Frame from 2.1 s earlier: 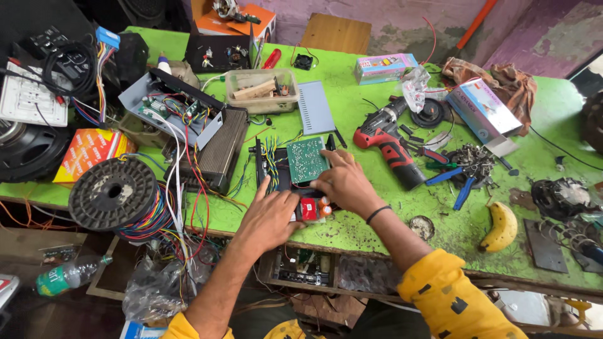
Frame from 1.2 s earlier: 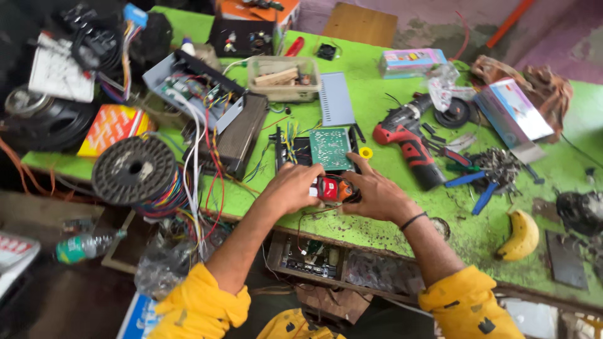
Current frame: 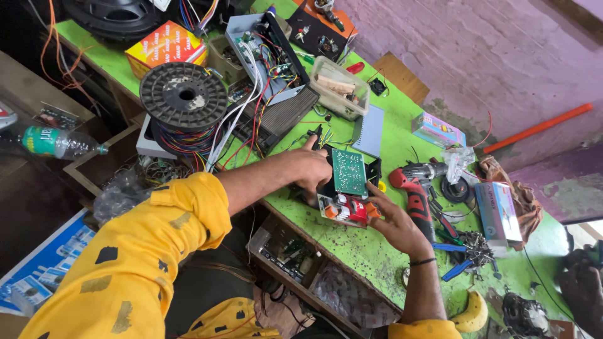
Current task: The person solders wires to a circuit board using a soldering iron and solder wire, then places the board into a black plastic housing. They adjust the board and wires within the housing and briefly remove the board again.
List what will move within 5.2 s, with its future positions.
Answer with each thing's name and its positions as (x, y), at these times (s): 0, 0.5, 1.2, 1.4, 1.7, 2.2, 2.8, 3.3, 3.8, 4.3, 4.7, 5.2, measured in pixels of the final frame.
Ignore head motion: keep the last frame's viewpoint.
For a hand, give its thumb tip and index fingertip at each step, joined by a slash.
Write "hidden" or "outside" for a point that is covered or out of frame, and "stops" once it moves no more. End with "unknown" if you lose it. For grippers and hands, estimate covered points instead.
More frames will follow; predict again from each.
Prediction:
circuit board with red transformer and orange capacitors: (351, 211) (350, 214) (341, 207) (335, 203) (330, 200) (329, 203) (333, 200) (329, 205) stops
left hand: (308, 206)/(317, 193) (299, 200)/(315, 191) (344, 154)/(348, 157) (347, 171)/(353, 166) (356, 185)/(361, 157) (344, 177)/(351, 171) (338, 180)/(345, 172) (338, 182)/(346, 169) (329, 182)/(339, 171) (333, 184)/(340, 172) (342, 188)/(342, 172) (343, 190)/(344, 168)
right hand: (362, 220)/(358, 196) (363, 221)/(357, 196) (355, 217)/(357, 198) (348, 213)/(355, 193) (345, 211)/(352, 200) (331, 218)/(353, 203) (339, 215)/(357, 199) (342, 216)/(353, 200) (360, 226)/(367, 213) (355, 214)/(360, 210) (354, 203)/(357, 200) (341, 210)/(347, 193)

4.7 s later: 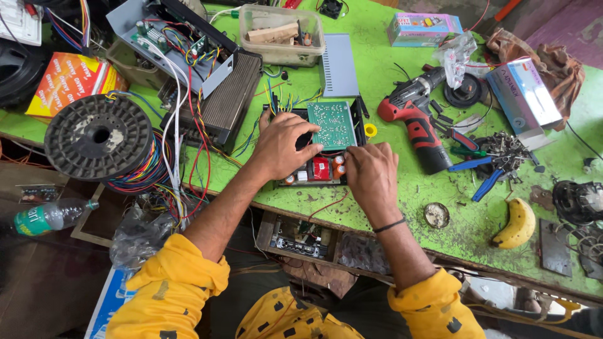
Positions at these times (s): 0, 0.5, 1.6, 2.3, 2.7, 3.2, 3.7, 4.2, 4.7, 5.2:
circuit board with red transformer and orange capacitors: (318, 169) (319, 170) (320, 170) (321, 170) (321, 170) (323, 170) (319, 165) (321, 168) (319, 170) (315, 151)
left hand: (325, 147)/(320, 128) (327, 149)/(320, 124) (324, 157)/(321, 127) (324, 158)/(324, 123) (321, 151)/(331, 125) (316, 136)/(321, 109) (318, 134)/(331, 121) (316, 149)/(312, 125) (315, 181)/(317, 156) (322, 167)/(320, 130)
right hand: (346, 156)/(349, 151) (333, 171)/(332, 150) (369, 153)/(368, 140) (325, 183)/(336, 154) (346, 182)/(345, 156) (350, 175)/(342, 154) (336, 178)/(341, 150) (342, 169)/(339, 160) (363, 177)/(366, 163) (338, 175)/(358, 146)

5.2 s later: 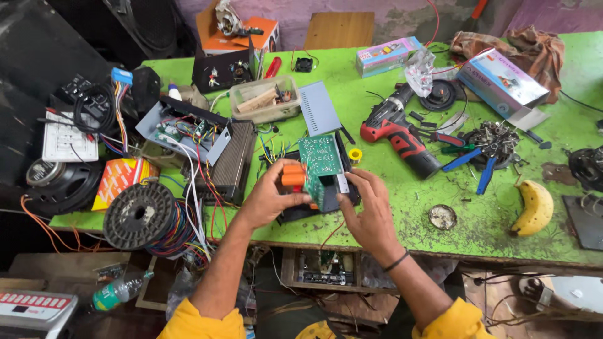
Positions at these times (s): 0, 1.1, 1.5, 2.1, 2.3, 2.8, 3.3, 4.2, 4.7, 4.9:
circuit board with red transformer and orange capacitors: (303, 185) (317, 206) (306, 204) (309, 209) (307, 209) (301, 192) (315, 193) (318, 199) (322, 196) (322, 195)
left hand: (315, 197)/(307, 166) (307, 184)/(312, 169) (303, 179)/(305, 177) (303, 189)/(308, 183) (309, 195)/(311, 179) (318, 199)/(297, 164) (325, 210)/(334, 165) (327, 212)/(327, 178) (323, 198)/(332, 168) (325, 204)/(326, 180)
right hand: (333, 200)/(343, 170) (318, 221)/(328, 181) (313, 223)/(324, 175) (313, 228)/(321, 186) (310, 227)/(316, 184) (321, 204)/(322, 173) (336, 188)/(331, 163) (319, 172)/(325, 141) (329, 167)/(320, 143) (330, 167)/(322, 143)

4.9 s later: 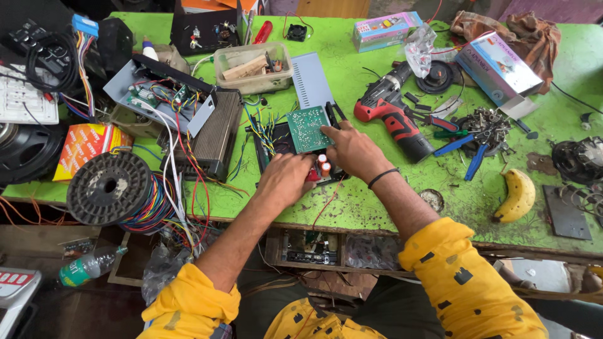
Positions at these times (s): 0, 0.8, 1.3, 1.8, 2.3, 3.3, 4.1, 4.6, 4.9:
left hand: (314, 184)/(317, 158) (300, 187)/(294, 162) (299, 190)/(297, 156) (303, 184)/(298, 156) (306, 187)/(301, 158) (310, 198)/(302, 165) (314, 191)/(298, 155) (314, 176)/(310, 118) (316, 176)/(311, 123)
right hand: (322, 145)/(315, 118) (328, 175)/(329, 152) (313, 151)/(316, 136) (313, 142)/(312, 133) (312, 151)/(310, 138) (357, 186)/(354, 168) stops

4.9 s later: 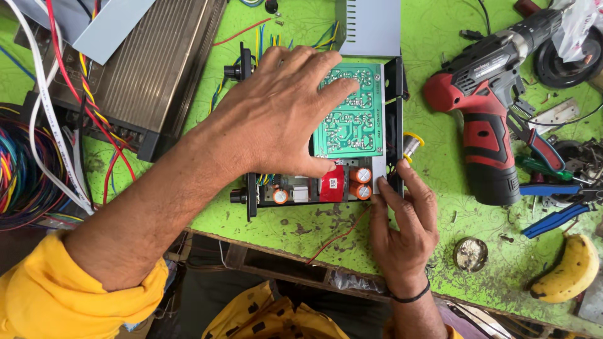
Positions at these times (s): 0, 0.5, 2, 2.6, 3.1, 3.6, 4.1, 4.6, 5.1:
left hand: (324, 173)/(344, 80) (326, 174)/(342, 85) (328, 172)/(347, 85) (327, 173)/(348, 91) (303, 199)/(293, 133) (273, 196)/(273, 152) (277, 173)/(267, 158) (285, 161)/(279, 143) (286, 153)/(280, 133)
right hand: (378, 195)/(382, 179) (367, 202)/(379, 182) (366, 199)/(381, 183) (336, 214)/(356, 175) (337, 214)/(348, 177) (334, 216)/(346, 181) (332, 218)/(343, 182) stops

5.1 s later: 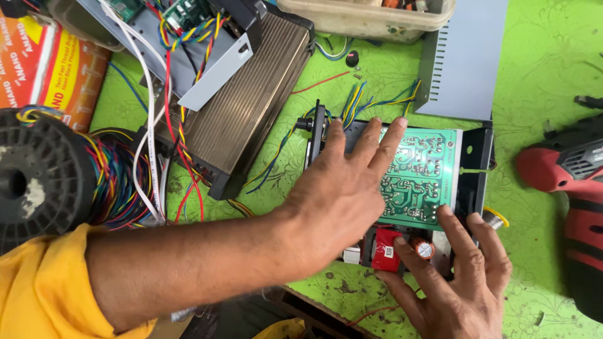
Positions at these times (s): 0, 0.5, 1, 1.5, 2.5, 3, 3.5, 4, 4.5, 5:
circuit board with red transformer and orange capacitors: (384, 250) (386, 245) (397, 244) (401, 246) (398, 247) (397, 247) (381, 255) stops
left hand: (345, 207)/(342, 183) (337, 182)/(337, 178) (344, 186)/(353, 167) (350, 184)/(353, 170) (353, 184)/(356, 167) (348, 187)/(358, 169) (357, 182)/(359, 167) (335, 257)/(314, 204) (335, 253)/(329, 235) (332, 262)/(330, 249)
right hand: (385, 278)/(402, 244) (387, 270)/(406, 238) (402, 260)/(419, 236) (406, 263)/(422, 240) (402, 273)/(421, 241) (400, 275)/(420, 242) (424, 265)/(454, 233) (468, 285)/(481, 277) (427, 282)/(449, 270) (419, 273)/(434, 256)

